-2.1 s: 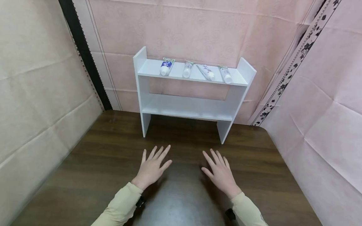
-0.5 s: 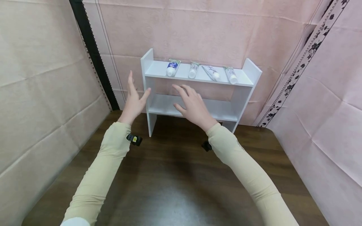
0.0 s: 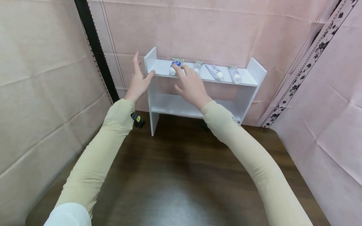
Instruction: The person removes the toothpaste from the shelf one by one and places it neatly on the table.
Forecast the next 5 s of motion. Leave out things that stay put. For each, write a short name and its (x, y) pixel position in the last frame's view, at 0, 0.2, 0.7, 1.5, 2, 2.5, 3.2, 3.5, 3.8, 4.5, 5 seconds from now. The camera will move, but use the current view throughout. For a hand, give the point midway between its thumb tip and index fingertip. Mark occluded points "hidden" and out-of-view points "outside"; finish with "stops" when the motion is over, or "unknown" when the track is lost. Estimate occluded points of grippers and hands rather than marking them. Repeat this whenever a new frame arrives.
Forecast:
blue and green toothpaste tube: (176, 65) (176, 65) (175, 67) (172, 70) (172, 74) (173, 84) (172, 110) (172, 128) (171, 140) (169, 156) (168, 160)
right hand: (173, 75) (171, 71) (172, 75) (172, 74) (173, 82) (173, 94) (175, 112) (173, 129) (171, 140) (165, 160) (162, 167)

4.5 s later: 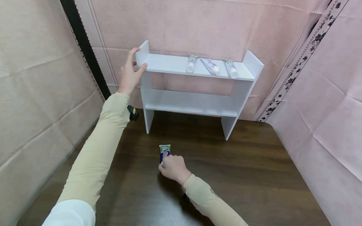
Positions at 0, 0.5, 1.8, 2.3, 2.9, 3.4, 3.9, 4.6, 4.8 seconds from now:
blue and green toothpaste tube: (165, 155) (163, 159) (161, 164) stops
slim white and green toothpaste tube: (191, 63) (191, 63) (191, 63) (191, 63) (189, 66) (189, 67) (190, 69) (192, 74) (192, 79)
right hand: (161, 160) (158, 166) (172, 118) (186, 72) (185, 69) (189, 70) (190, 72) (190, 85) (189, 90)

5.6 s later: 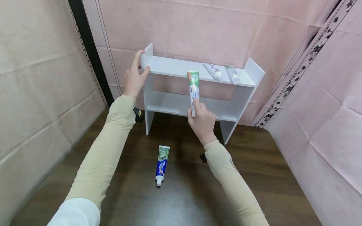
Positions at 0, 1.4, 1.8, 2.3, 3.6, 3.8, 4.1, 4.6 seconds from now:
slim white and green toothpaste tube: (194, 92) (188, 144) (187, 158) (185, 160) (185, 164) stops
right hand: (191, 104) (189, 145) (188, 162) (183, 165) (186, 163) (194, 139) (205, 110) (214, 71)

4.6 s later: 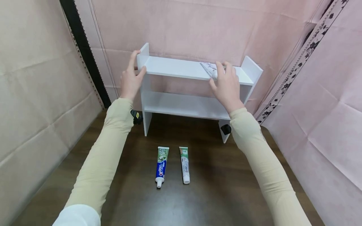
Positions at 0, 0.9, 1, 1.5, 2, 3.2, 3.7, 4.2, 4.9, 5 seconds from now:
white toothpaste tube with blue lettering: (210, 70) (204, 69) (204, 69) (204, 72) (203, 76) (202, 90) (192, 120) (193, 127) (201, 149) (202, 152)
right hand: (212, 70) (205, 70) (205, 70) (203, 76) (203, 80) (202, 98) (193, 122) (193, 129) (200, 150) (201, 153)

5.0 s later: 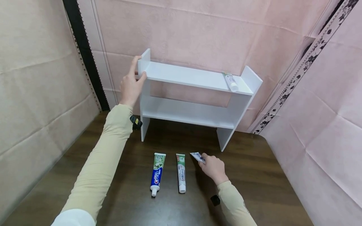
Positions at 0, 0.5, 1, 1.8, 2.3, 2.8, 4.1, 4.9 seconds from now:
white toothpaste tube with blue lettering: (200, 159) (200, 166) (199, 171) stops
right hand: (199, 160) (196, 165) (194, 170) (194, 171) (195, 172) (195, 171) (229, 74) (228, 84)

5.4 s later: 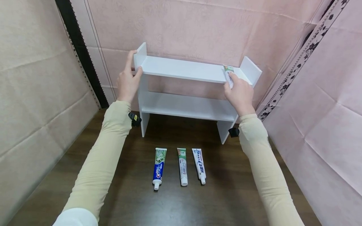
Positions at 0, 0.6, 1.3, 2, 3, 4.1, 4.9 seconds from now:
slim white and green toothpaste tube: (229, 77) (231, 79) (234, 83) (238, 91) (227, 136) (221, 169) (221, 164)
right hand: (227, 77) (228, 81) (231, 87) (237, 95) (227, 138) (218, 170) (219, 166)

